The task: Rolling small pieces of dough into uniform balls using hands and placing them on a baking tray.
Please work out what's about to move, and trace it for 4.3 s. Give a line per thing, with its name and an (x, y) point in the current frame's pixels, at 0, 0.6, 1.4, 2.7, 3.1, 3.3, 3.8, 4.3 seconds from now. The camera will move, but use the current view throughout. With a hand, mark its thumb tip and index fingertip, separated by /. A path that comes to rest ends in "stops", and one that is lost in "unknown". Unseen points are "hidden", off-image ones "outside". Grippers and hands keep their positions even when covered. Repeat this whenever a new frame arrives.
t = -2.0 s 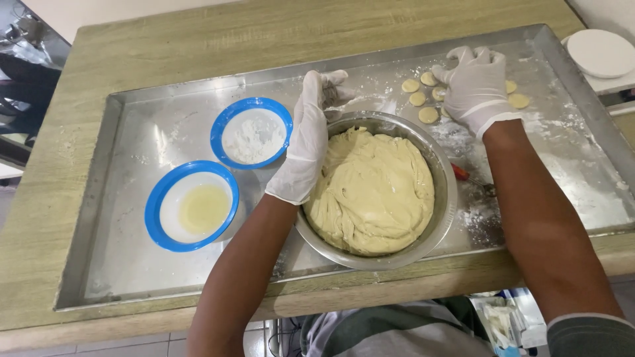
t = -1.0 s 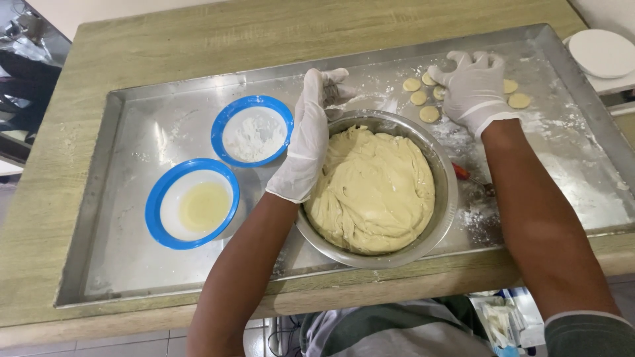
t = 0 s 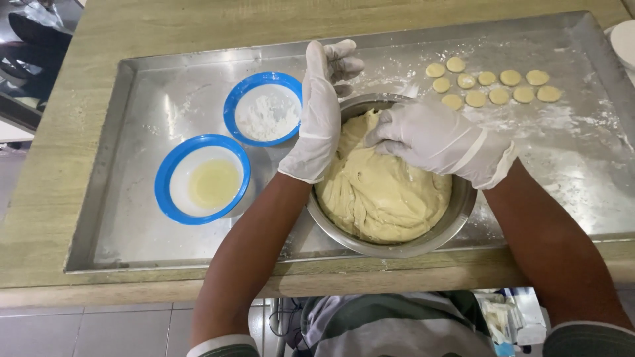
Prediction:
right hand: (383, 144)/(368, 143) (399, 149)/(382, 140) (409, 132)/(389, 123) (378, 122)/(388, 106) (395, 101)/(372, 96) (398, 109)/(380, 106) (393, 131)/(375, 129) (396, 119)/(395, 120)

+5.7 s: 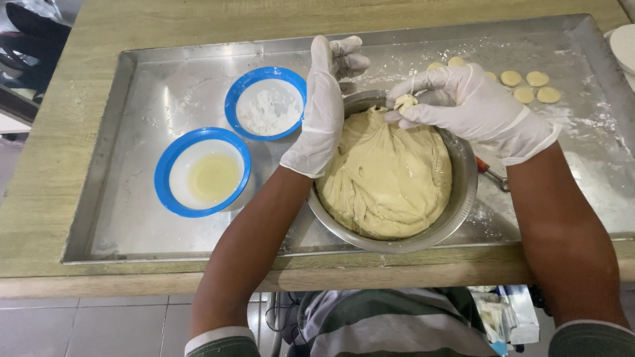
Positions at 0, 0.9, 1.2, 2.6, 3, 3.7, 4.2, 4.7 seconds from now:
small dough ball: (405, 101) (396, 106) (379, 117) hidden (370, 124) (379, 92) (376, 79) hidden
left hand: (313, 45)/(358, 43) (313, 45)/(359, 42) (313, 43)/(359, 43) (313, 44)/(359, 43) (312, 46)/(359, 45) (315, 42)/(360, 44) (366, 47)/(397, 59) (366, 52)/(370, 74)
right hand: (403, 118)/(391, 101) (384, 116)/(372, 100) (374, 132)/(371, 117) (411, 84)/(407, 77) (373, 119)/(362, 115) (373, 103)/(366, 80) (355, 97)/(380, 72) (353, 113)/(378, 65)

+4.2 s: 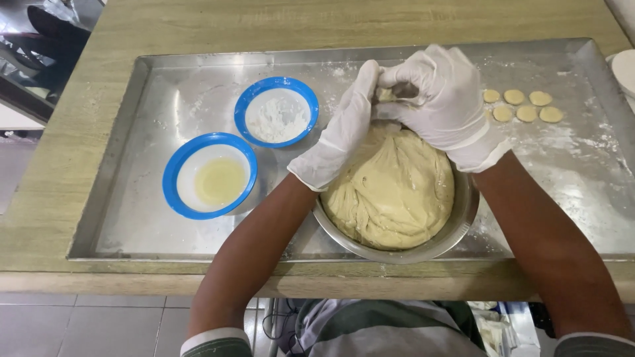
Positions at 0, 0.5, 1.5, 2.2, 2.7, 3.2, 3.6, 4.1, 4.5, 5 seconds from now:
small dough ball: (384, 94) hidden hidden hidden hidden (368, 98) (347, 104) (343, 102) (402, 94) hidden
left hand: (376, 63)/(405, 76) (376, 68)/(379, 89) (421, 131)/(422, 123) (400, 94)/(407, 104) (378, 70)/(385, 99) (359, 62)/(388, 65) (303, 55)/(353, 39) (298, 60)/(322, 34) (399, 107)/(387, 36) (406, 111)/(394, 17)
right hand: (364, 111)/(388, 87) (361, 125)/(387, 81) (402, 99)/(441, 24) (381, 130)/(431, 29) (375, 123)/(415, 47) (377, 123)/(401, 60) (362, 142)/(352, 102) (348, 193)/(350, 90) (447, 71)/(394, 32) (425, 94)/(397, 84)

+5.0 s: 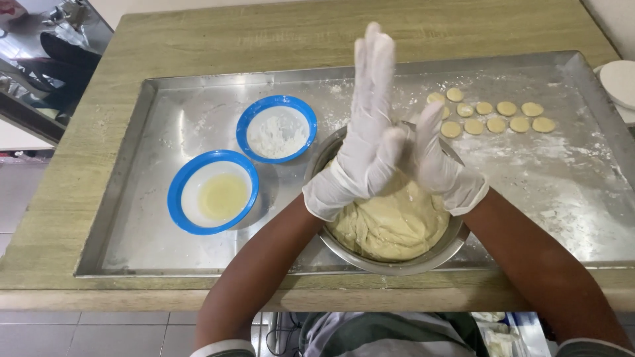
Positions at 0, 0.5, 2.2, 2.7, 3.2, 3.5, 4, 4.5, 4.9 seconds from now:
small dough ball: hidden hidden (368, 119) (379, 122) (370, 122) (364, 123) (354, 124) (360, 121) (365, 118)
left hand: (399, 129)/(384, 44) (376, 91)/(361, 35) (346, 71)/(330, 38) (349, 78)/(378, 57) (357, 91)/(387, 64) (393, 121)/(402, 68) (308, 66)/(285, 22) (407, 121)/(397, 62) (423, 131)/(386, 49)
right hand: (420, 110)/(392, 102) (468, 104)/(373, 72) (393, 115)/(359, 72) (399, 93)/(386, 61) (452, 130)/(388, 54) (478, 76)/(420, 43) (408, 137)/(344, 97) (487, 87)/(424, 35) (435, 103)/(398, 77)

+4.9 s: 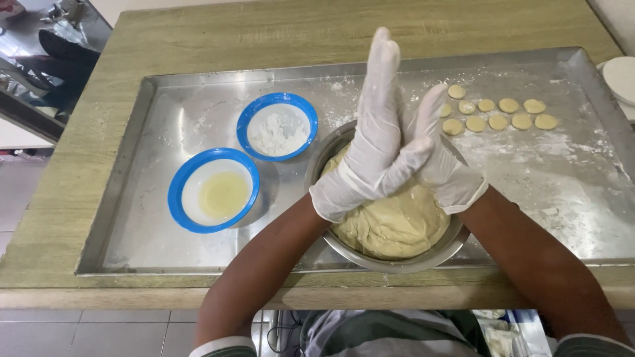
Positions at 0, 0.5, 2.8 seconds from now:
left hand: (424, 133)/(387, 48) (363, 77)/(322, 32) (367, 70)/(354, 24)
right hand: (436, 102)/(399, 76) (444, 105)/(365, 70) (448, 113)/(380, 66)

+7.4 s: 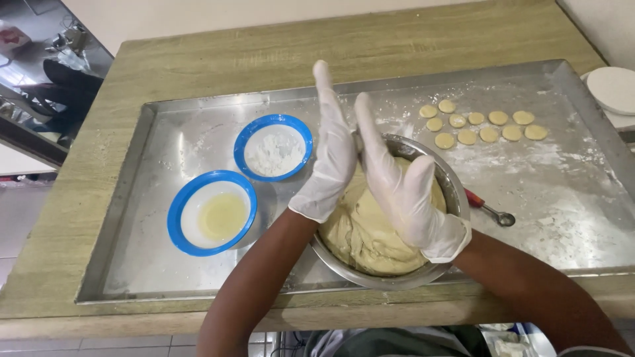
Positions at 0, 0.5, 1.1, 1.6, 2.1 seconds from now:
small dough ball: hidden hidden (350, 147) (382, 133) (378, 140)
left hand: (328, 102)/(337, 68) (350, 113)/(323, 69) (319, 99)/(297, 60) (337, 94)/(353, 74) (367, 103)/(374, 86)
right hand: (398, 133)/(358, 94) (407, 141)/(368, 112) (350, 169)/(344, 133) (371, 145)/(380, 124) (370, 150)/(375, 130)

